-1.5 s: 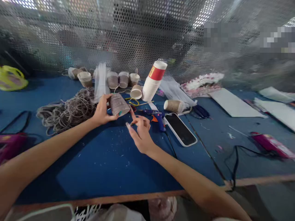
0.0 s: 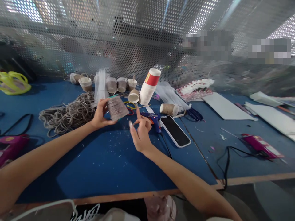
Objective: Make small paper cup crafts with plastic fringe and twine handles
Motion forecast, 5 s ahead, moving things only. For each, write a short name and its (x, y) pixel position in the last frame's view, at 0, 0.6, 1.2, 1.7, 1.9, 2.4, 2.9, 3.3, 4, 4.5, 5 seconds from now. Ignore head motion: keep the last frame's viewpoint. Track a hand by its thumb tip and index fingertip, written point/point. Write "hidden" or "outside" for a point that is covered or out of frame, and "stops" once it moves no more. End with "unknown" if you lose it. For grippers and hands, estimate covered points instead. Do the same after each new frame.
twine-wrapped paper cup: (118, 108) (115, 102) (117, 107) (114, 110) stops
left hand: (118, 122)/(110, 100) (116, 111)/(109, 95) (109, 115)/(115, 99) (119, 121)/(119, 112) (122, 123)/(121, 121) (122, 125)/(115, 128) (106, 97)/(101, 105) (91, 95)/(93, 98) (110, 103)/(116, 103) (123, 121)/(116, 126) (120, 125)/(117, 130)
right hand: (130, 125)/(133, 125) (137, 116)/(138, 116) (135, 117)/(140, 116) (146, 111)/(140, 116) (143, 116)/(138, 119) (138, 116)/(133, 122) (140, 115)/(132, 121) (143, 112)/(134, 120) (144, 111)/(129, 117) (135, 121)/(129, 122) (128, 127)/(125, 129)

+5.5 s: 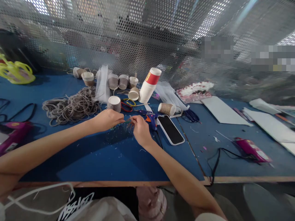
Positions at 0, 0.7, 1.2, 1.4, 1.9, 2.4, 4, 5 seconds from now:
twine-wrapped paper cup: (114, 104) (114, 104) (114, 105) (118, 108) (125, 124) (119, 120) (101, 121) (101, 121)
white pleated plastic mesh: (102, 84) (102, 84) (102, 84) (102, 84) (102, 84) (101, 79) (88, 19) (113, 55)
left hand: (123, 119)/(119, 122) (116, 104)/(115, 107) (114, 107)/(115, 95) (119, 107)/(119, 98) (122, 117)/(125, 113) (110, 97)/(101, 85) (83, 52)/(83, 43) (113, 78)/(111, 69)
right hand: (133, 120)/(129, 120) (146, 110)/(155, 107) (135, 117)/(133, 124) (136, 116)/(132, 114) (120, 134)/(127, 113) (114, 126)/(121, 109) (122, 87)/(129, 90) (121, 78)/(120, 81)

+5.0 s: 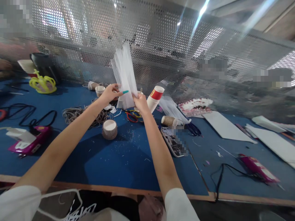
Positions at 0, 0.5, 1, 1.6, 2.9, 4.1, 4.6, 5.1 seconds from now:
white pleated plastic mesh: (125, 77) (121, 78) (124, 84) (126, 99) (126, 99) (118, 89) (117, 85) (117, 88)
red and yellow scissors: (134, 115) (134, 115) (134, 115) (134, 115) (134, 115) (144, 111) (131, 108) (131, 115)
left hand: (123, 93)/(121, 86) (120, 88)/(117, 86) (115, 90)/(114, 84) (117, 104)/(122, 97) (117, 103)/(119, 98) (110, 99)/(113, 88) (113, 97)/(114, 84) (115, 92)/(113, 80)
right hand: (129, 93)/(128, 96) (131, 92)/(131, 95) (135, 95)/(134, 93) (148, 103)/(152, 101) (151, 126)/(165, 116) (144, 106)/(145, 107) (128, 98)/(128, 107) (127, 111)/(127, 116)

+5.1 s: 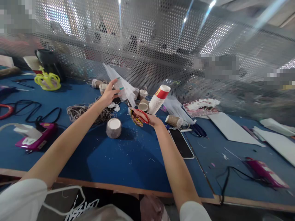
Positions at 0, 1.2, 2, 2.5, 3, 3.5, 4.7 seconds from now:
white pleated plastic mesh: (122, 86) (124, 89) (126, 90) (126, 90) (127, 90) stops
red and yellow scissors: (137, 115) (145, 110) (145, 110) (144, 110) stops
left hand: (120, 90)/(118, 78) (126, 98)/(127, 86) (127, 99)/(129, 84) (126, 101)/(130, 84) (126, 102)/(130, 84) (126, 103)/(131, 86) (126, 104)/(133, 85)
right hand: (132, 110)/(132, 115) (140, 106)/(141, 111) (141, 107)/(140, 111) (139, 106)/(142, 112) (138, 109)/(143, 113) (138, 106)/(140, 112) (138, 108)/(140, 114)

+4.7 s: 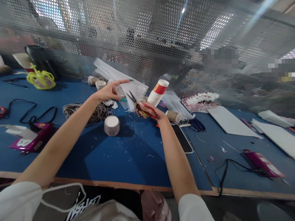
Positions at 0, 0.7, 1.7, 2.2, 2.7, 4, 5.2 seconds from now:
left hand: (124, 101)/(130, 81) (123, 102)/(130, 81) (125, 104)/(133, 83) (125, 104)/(133, 83) (126, 106)/(134, 85) (127, 96)/(128, 89) (127, 101)/(133, 86)

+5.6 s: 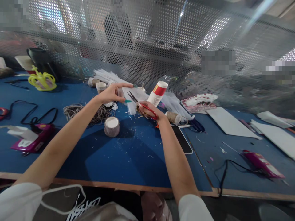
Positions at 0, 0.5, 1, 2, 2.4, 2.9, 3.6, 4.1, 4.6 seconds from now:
left hand: (128, 102)/(133, 88) (131, 101)/(132, 88) (129, 103)/(135, 87) (128, 104)/(134, 86) (128, 104)/(135, 86) (129, 105)/(136, 87) (129, 106)/(136, 88) (129, 108)/(138, 88) (129, 98)/(134, 82)

